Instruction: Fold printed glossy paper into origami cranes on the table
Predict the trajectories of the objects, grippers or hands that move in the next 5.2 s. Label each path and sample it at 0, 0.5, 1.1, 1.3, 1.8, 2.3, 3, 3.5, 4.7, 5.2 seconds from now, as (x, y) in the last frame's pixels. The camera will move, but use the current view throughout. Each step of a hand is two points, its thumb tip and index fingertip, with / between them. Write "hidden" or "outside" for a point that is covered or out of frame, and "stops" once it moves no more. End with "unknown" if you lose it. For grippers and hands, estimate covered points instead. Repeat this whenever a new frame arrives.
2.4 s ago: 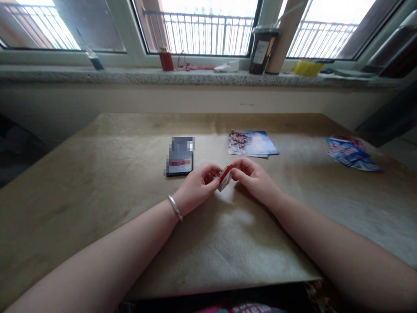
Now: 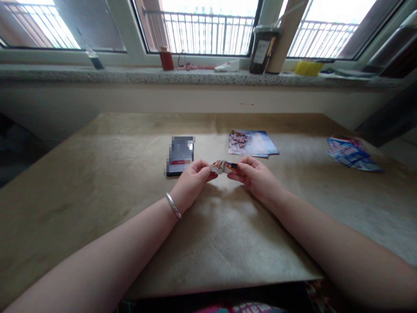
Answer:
left hand: (216, 167)/(211, 172) (226, 175)/(222, 176) (225, 175)/(220, 175) (221, 171)/(215, 173) (219, 168)/(210, 171) (225, 175)/(221, 178) (222, 170)/(216, 175) (225, 174)/(220, 179) (219, 168)/(216, 174) (218, 167)/(217, 172)
right hand: (234, 163)/(242, 167) (229, 171)/(233, 169) (226, 173)/(227, 173) (229, 171)/(231, 174) (228, 171)/(230, 171) (225, 174)/(229, 178) (228, 171)/(229, 176) (225, 175)/(227, 179) (231, 170)/(229, 170) (232, 171)/(230, 168)

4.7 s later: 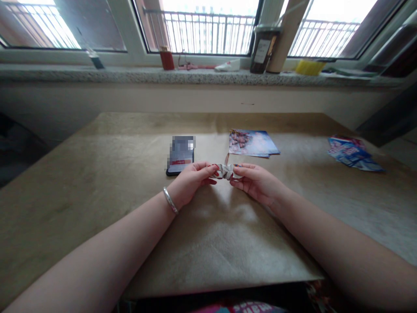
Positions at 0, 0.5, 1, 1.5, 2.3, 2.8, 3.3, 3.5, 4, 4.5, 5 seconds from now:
printed paper origami crane: (225, 170) (226, 170) (227, 170) (227, 169) (226, 167) (226, 164) (228, 162) (228, 161) (236, 159) (223, 170) (226, 172)
left hand: (219, 168)/(216, 174) (218, 167)/(217, 172) (220, 167)/(221, 172) (219, 165)/(220, 170) (217, 164)/(220, 168) (215, 160)/(216, 168) (212, 157)/(212, 168) (210, 156)/(212, 167) (218, 165)/(215, 169) stops
right hand: (231, 170)/(230, 170) (233, 171)/(230, 168) (230, 168)/(228, 169) (231, 167)/(230, 167) (232, 165)/(229, 164) (234, 160)/(230, 165) (239, 156)/(234, 163) (241, 155)/(235, 163) (239, 160)/(239, 165) (226, 176)/(225, 183) (231, 171)/(236, 172)

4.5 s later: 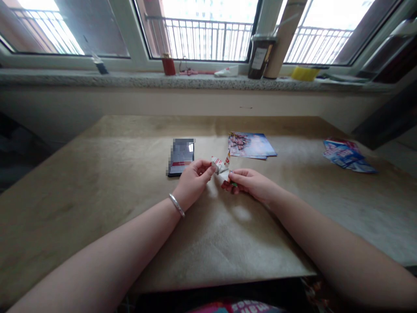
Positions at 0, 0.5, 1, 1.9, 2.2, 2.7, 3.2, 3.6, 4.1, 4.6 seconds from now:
printed paper origami crane: (222, 171) (225, 173) (226, 158) (206, 146) stops
left hand: (219, 167)/(214, 170) (216, 168)/(213, 169) (221, 186)/(223, 187) (220, 186)/(222, 186) (219, 186)/(222, 186) (220, 186)/(222, 187) (220, 186)/(222, 186) (220, 187)/(223, 187) (221, 187)/(222, 186) (220, 186)/(222, 183)
right hand: (225, 176)/(224, 183) (230, 172)/(235, 173) (231, 156)/(235, 156) (211, 146)/(213, 144) (229, 154)/(227, 150) (244, 163)/(243, 153) (244, 163)/(244, 165) (245, 161)/(244, 158) (242, 161)/(241, 156) (245, 160)/(244, 160)

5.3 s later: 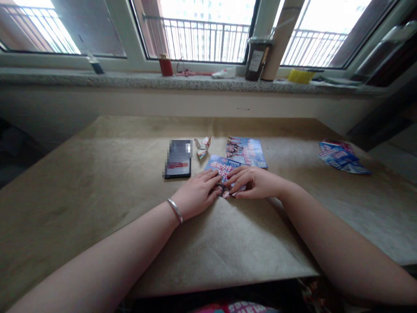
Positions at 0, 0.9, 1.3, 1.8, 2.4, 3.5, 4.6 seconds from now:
glossy printed paper sheet: (225, 175) (228, 186) (224, 182) (226, 181) (230, 186) (229, 192) (226, 189)
left hand: (220, 190)/(223, 178) (226, 208)/(225, 185) (225, 199)/(222, 178) (224, 198)/(221, 178) (220, 198)/(226, 190) (219, 197)/(221, 197) (215, 199)/(219, 195)
right hand: (236, 197)/(230, 198) (239, 174)/(235, 160) (249, 203)/(231, 181) (246, 195)/(233, 179) (250, 188)/(245, 190) (232, 178)/(228, 181) (230, 184)/(219, 176)

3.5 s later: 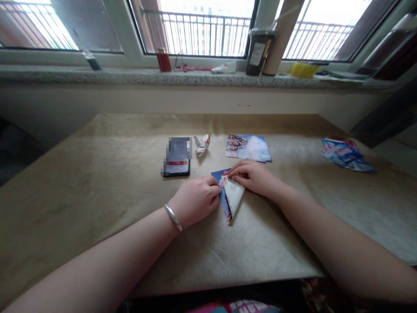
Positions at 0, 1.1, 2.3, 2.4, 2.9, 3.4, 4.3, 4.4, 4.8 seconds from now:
left hand: (218, 196)/(220, 196) (214, 198)/(218, 194) (216, 194)/(221, 190) (216, 195)/(221, 185) (215, 192)/(220, 182) (215, 192)/(220, 182) (215, 193)/(220, 182) (215, 193)/(220, 182) (215, 195)/(224, 183)
right hand: (232, 177)/(228, 179) (230, 182)/(219, 174) (227, 185)/(216, 176) (227, 185)/(217, 176) (227, 185)/(219, 175) (226, 186)/(218, 175) (228, 186)/(223, 179) (229, 186)/(224, 179) (231, 187)/(229, 182)

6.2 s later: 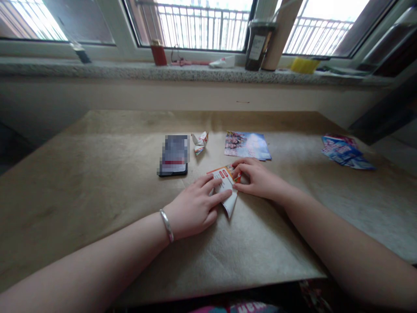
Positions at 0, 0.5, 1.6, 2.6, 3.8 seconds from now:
glossy printed paper sheet: (225, 186) (226, 186) (226, 185) (220, 180) (218, 175)
left hand: (217, 208)/(232, 194) (217, 211)/(234, 196) (217, 210)/(234, 196) (225, 214)/(233, 200) (209, 192)/(220, 189)
right hand: (235, 186)/(235, 180) (237, 186)/(236, 180) (241, 175)/(237, 174) (233, 186)/(232, 184) (229, 186)/(223, 189)

